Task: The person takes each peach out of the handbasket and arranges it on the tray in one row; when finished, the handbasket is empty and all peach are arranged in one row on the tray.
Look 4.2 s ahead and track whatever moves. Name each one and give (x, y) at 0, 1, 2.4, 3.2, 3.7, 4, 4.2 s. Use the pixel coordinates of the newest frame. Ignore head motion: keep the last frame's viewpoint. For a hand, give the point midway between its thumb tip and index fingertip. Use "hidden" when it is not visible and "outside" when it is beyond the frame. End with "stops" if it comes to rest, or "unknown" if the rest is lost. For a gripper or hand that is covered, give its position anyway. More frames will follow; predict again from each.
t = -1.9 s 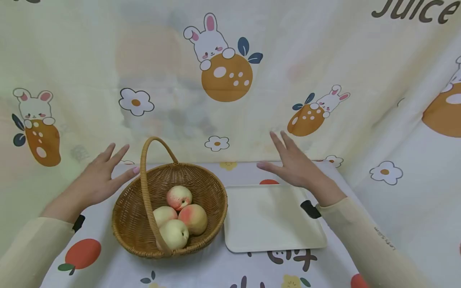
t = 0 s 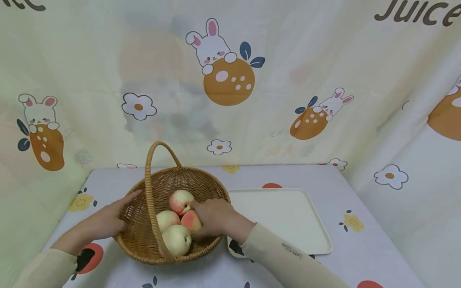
yellow peach with a pink blush: (193, 222) (245, 182) (238, 212) stops
red and cream peach: (176, 240) (176, 240) (176, 240) (187, 232) (186, 235) (186, 219) (197, 200)
right hand: (203, 220) (253, 182) (218, 190) (196, 229) (195, 236) (194, 217) (207, 197)

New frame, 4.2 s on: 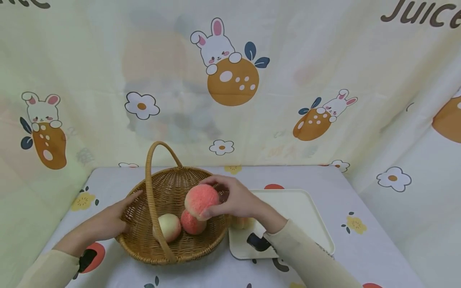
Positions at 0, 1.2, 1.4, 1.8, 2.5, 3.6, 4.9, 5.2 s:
red and cream peach: (202, 202) (269, 210) (270, 212) stops
speckled red and cream peach: (193, 222) (193, 222) (193, 222) (193, 222) (193, 222) (193, 222) (292, 199) (292, 210)
right hand: (210, 198) (274, 210) (275, 209) (273, 208) (222, 177) (201, 219) (294, 197) (295, 206)

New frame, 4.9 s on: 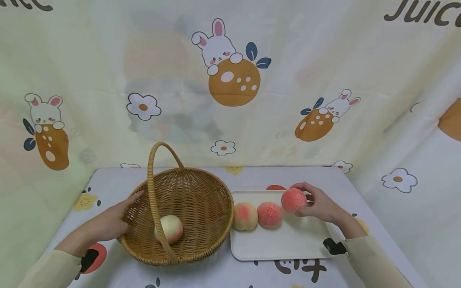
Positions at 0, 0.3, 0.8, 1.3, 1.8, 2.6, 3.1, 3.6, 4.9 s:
speckled red and cream peach: (294, 201) (294, 211) stops
pale cream peach: (169, 230) (169, 230) (169, 230) (169, 230) (169, 230) (169, 231) (169, 231) (189, 201) (319, 205)
right hand: (296, 199) (297, 208) (299, 210) (265, 181) (203, 170) (182, 226) (183, 230) (196, 201) (320, 199)

